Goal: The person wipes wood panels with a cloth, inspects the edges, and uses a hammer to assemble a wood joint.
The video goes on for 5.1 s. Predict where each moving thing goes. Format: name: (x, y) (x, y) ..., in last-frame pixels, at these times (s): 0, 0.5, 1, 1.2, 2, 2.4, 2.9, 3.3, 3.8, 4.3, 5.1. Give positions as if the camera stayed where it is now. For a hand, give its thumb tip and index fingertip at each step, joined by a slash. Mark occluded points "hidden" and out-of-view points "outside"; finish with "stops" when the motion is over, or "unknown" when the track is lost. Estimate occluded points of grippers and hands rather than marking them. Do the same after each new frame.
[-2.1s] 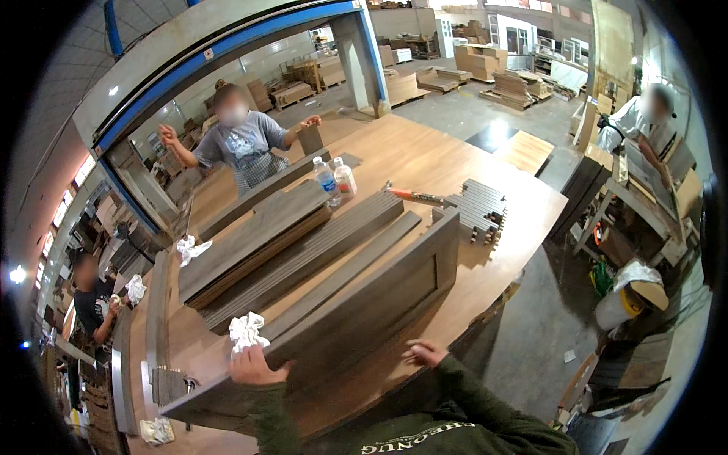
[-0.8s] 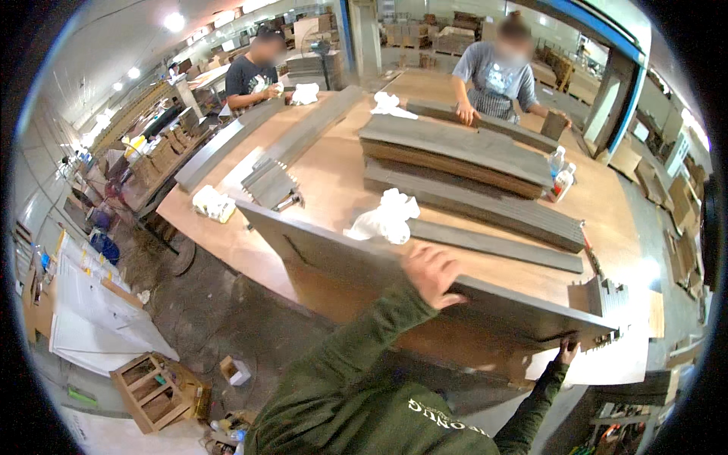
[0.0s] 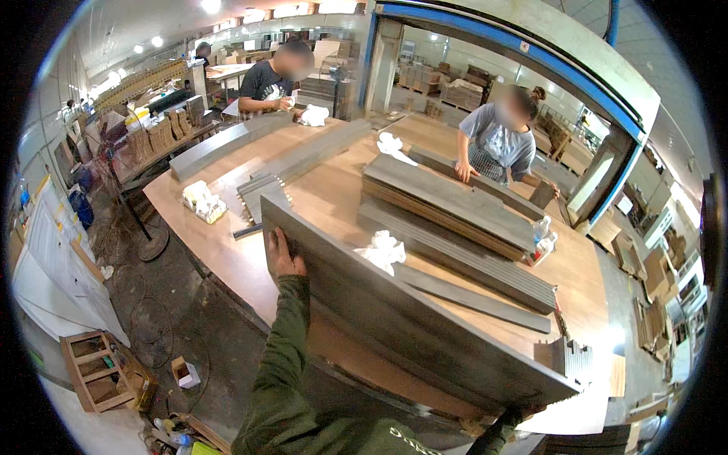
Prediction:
large framed dark wood door panel: (392, 330) (388, 327) (400, 375) (424, 404) (534, 439) outside (533, 448) (526, 451) (526, 451) (526, 451) hidden
left hand: (293, 254)/(276, 227) (280, 248)/(276, 239) (293, 211)/(288, 212) (307, 208)/(299, 205) (552, 428)/(564, 417) (560, 453)/(569, 442) outside/(546, 451) (513, 450)/(511, 446) (497, 449)/(491, 447) (406, 414)/(401, 415) (454, 376)/(454, 376)
right hand: (541, 401)/(538, 394) (539, 409)/(535, 402) (512, 424)/(512, 413) (516, 446)/(517, 434) outside outside/(499, 450) (525, 447)/(516, 436) (510, 453)/(496, 446) outside outside (545, 240)/(553, 244)

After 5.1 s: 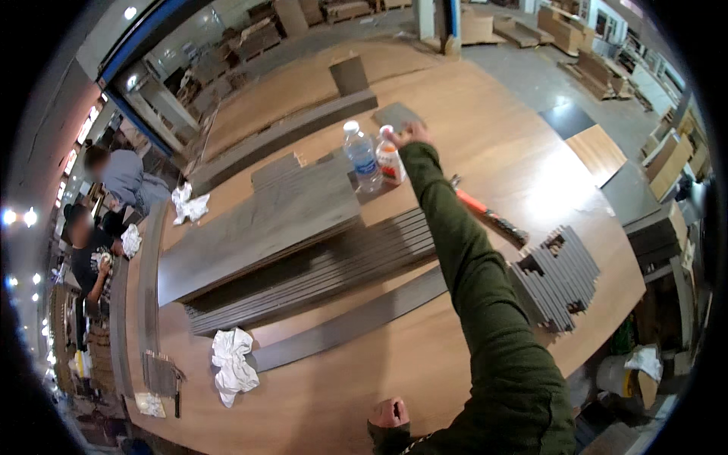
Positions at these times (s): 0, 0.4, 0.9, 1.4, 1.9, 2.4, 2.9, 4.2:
small bottle with red and white label: (389, 157) (419, 155) (429, 176) (417, 169) (403, 160) stops
crumpled white cloth: (233, 363) (233, 363) (233, 363) (233, 363) (233, 363) (233, 363) (228, 348) (194, 371)
long grey wooden rail: (350, 326) (350, 326) (350, 326) (350, 326) (350, 326) (349, 322) (326, 329) (335, 372)
left hand: (398, 402)/(398, 403) (399, 408)/(398, 408) (397, 406)/(394, 405) (400, 405)/(396, 405) (397, 407)/(395, 408) (403, 396)/(400, 395) (246, 362)/(238, 349) (335, 392)/(333, 375)
right hand: (384, 138)/(403, 129) (433, 125)/(440, 120) (465, 160)/(461, 134) (435, 147)/(437, 122) (398, 133)/(407, 117) (378, 325)/(371, 290) (383, 321)/(373, 292) (517, 311)/(538, 308)

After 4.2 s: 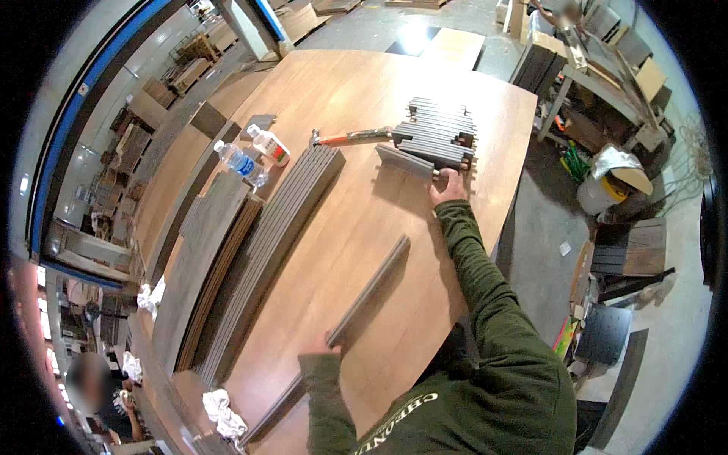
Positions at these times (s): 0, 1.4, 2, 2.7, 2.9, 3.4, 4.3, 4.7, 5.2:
long grey wooden rail: (334, 339) (344, 320) (329, 338) (326, 336) (337, 331) stops
short grey board with dowels: (406, 163) (343, 229) (375, 222) (367, 235) (397, 235) (391, 227) (411, 216) (412, 167) (425, 169)
thin wide grey wood panel: (199, 262) (199, 262) (199, 262) (199, 262) (199, 262) (199, 262) (200, 265) (256, 302) (338, 291)
left hand: (338, 348)/(325, 334) (368, 245)/(359, 240) (387, 239)/(378, 232) (386, 239)/(367, 224) (397, 243)/(385, 228) (403, 232)/(387, 229) (187, 267)/(184, 278) (234, 308)/(215, 328) (295, 319)/(276, 335)
right hand: (429, 183)/(445, 169) (414, 236)/(411, 214) (414, 236)/(410, 221) (415, 227)/(410, 205) (425, 237)/(417, 213) (409, 236)/(402, 176) (407, 226)/(415, 190) (411, 187)/(424, 140) (414, 190)/(411, 161)

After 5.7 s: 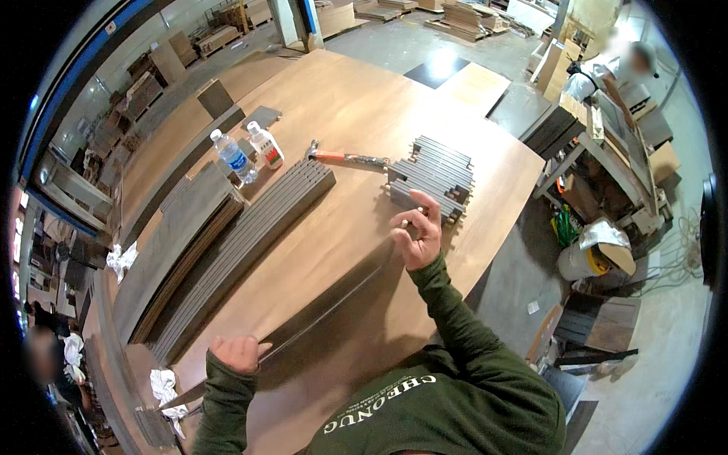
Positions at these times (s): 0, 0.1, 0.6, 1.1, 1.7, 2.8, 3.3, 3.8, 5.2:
long grey wooden rail: (313, 331) (313, 331) (313, 331) (314, 314) (320, 303) (325, 338) (302, 340) (280, 358) (280, 358)
short grey board with dowels: (409, 231) (411, 231) (411, 207) (417, 197) (441, 183) (436, 201) (431, 189) (475, 152) (459, 171)
thin wide grey wood panel: (301, 321) (304, 318) (292, 327) (277, 328) (285, 313) (302, 337) (290, 334) (368, 262) (357, 270)
left hand: (265, 343)/(248, 350) (267, 346)/(251, 351) (227, 350)/(207, 340) (206, 388)/(195, 386) (231, 387)/(215, 383) (205, 390)/(208, 392) (201, 393)/(205, 396) (164, 443)/(165, 445) (167, 399)/(158, 406)
right hand: (393, 228)/(397, 222) (396, 226)/(399, 223) (403, 208)/(401, 209) (413, 190)/(411, 191) (431, 159)/(432, 152) (438, 180)/(437, 174) (438, 177)/(437, 166) (461, 143)/(463, 135) (458, 152)/(460, 140)

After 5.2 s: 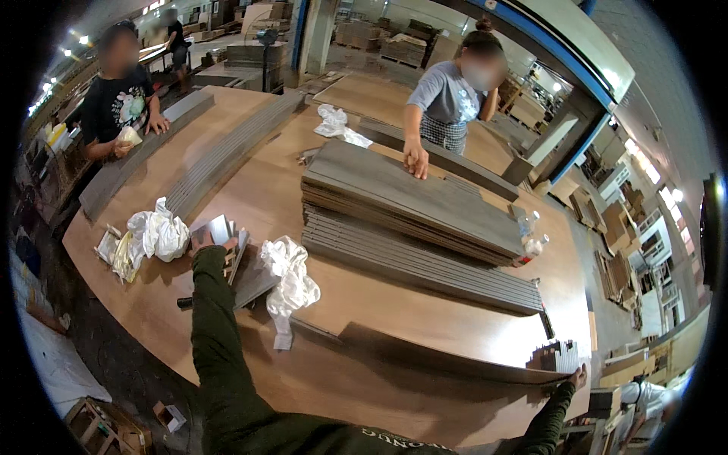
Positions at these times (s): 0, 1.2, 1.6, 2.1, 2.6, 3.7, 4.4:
thin wide grey wood panel: (455, 362) (439, 358) (434, 360) (430, 359) (430, 370) stops
short grey board with dowels: (216, 233) (306, 298) (304, 309) (308, 308) (303, 315) (284, 306) (292, 315)
left hand: (235, 244)/(209, 228) (295, 276)/(286, 255) (299, 297)/(287, 266) (306, 297)/(292, 271) (300, 311)/(287, 286) (266, 294)/(266, 280) (284, 307)/(266, 282)

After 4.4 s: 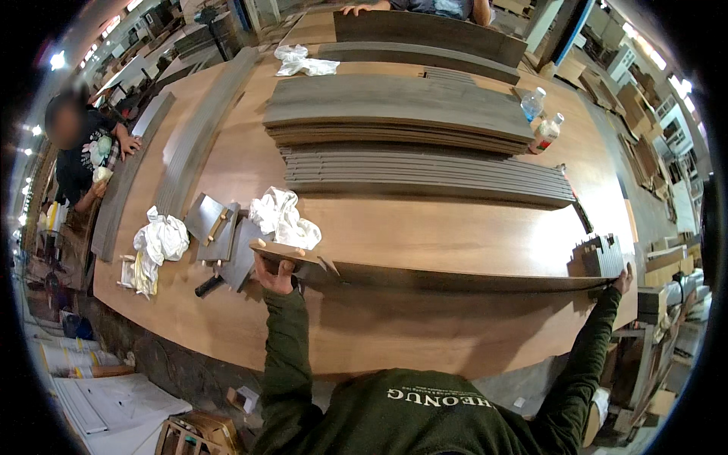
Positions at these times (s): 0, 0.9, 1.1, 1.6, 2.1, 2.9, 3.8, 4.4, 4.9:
short grey board with dowels: (615, 279) (614, 281) (616, 282) (617, 281) (609, 282) (611, 290) (602, 287) (604, 279) (606, 276)
thin wide grey wood panel: (469, 279) (463, 289) (465, 290) (467, 287) (454, 287) (443, 300) (492, 293) (491, 281) (502, 271)
short grey board with dowels: (293, 265) (279, 262) (282, 260) (283, 259) (298, 264) (290, 273) hidden hidden hidden
long grey wooden rail: hidden hidden hidden hidden hidden hidden (463, 172) (466, 189) (543, 234)
left hand: (281, 260)/(259, 241) (259, 257)/(250, 240) (261, 255)/(244, 241) (265, 258)/(242, 249) (290, 272)/(280, 223) (296, 288)/(301, 269) (382, 197)/(380, 190) (399, 203)/(417, 167) (402, 251)/(444, 202)
right hand: (625, 268)/(629, 262) (623, 269)/(628, 262) (623, 269)/(628, 262) (624, 270)/(630, 263) (622, 270)/(628, 264) (622, 279)/(626, 271) (611, 278)/(619, 272) (614, 271)/(619, 267) (606, 264)/(617, 268)

